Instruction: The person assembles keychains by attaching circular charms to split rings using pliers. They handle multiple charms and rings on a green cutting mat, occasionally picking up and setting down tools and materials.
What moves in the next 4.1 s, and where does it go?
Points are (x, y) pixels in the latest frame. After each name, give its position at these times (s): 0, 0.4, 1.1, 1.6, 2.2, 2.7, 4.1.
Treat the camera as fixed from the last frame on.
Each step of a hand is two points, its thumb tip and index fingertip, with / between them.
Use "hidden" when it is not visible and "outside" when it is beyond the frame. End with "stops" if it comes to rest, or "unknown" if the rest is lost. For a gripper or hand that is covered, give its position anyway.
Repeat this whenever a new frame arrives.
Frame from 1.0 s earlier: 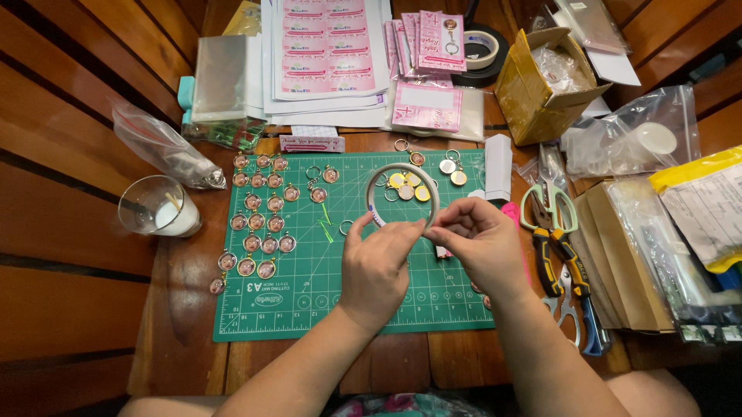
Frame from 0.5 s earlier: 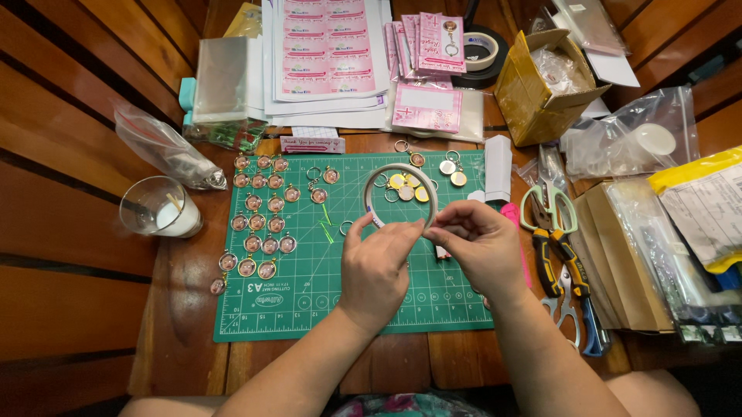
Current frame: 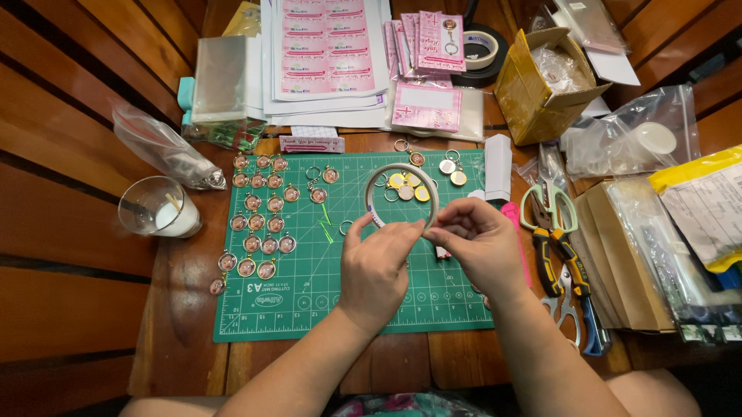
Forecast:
roll of white tape: (402, 199) (403, 201) (410, 221) (425, 255) (409, 256) (399, 254) (397, 249)
mint green scissors: (550, 199) (550, 199) (550, 199) (550, 199) (550, 199) (552, 200) (570, 215)
yellow and black pliers: (555, 249) (555, 249) (555, 249) (555, 249) (553, 243) (546, 238) (548, 300)
left hand: (399, 241)/(426, 225) (402, 241)/(426, 229) (423, 253)/(417, 214) (433, 258)/(428, 221) (420, 252)/(409, 219) (408, 249)/(396, 218) (408, 245)/(397, 217)
right hand: (427, 232)/(441, 215) (429, 235)/(440, 220) (433, 223)/(435, 218) (435, 225)/(439, 213) (541, 252)/(557, 238) (538, 247)/(554, 213) (566, 219)/(572, 191)

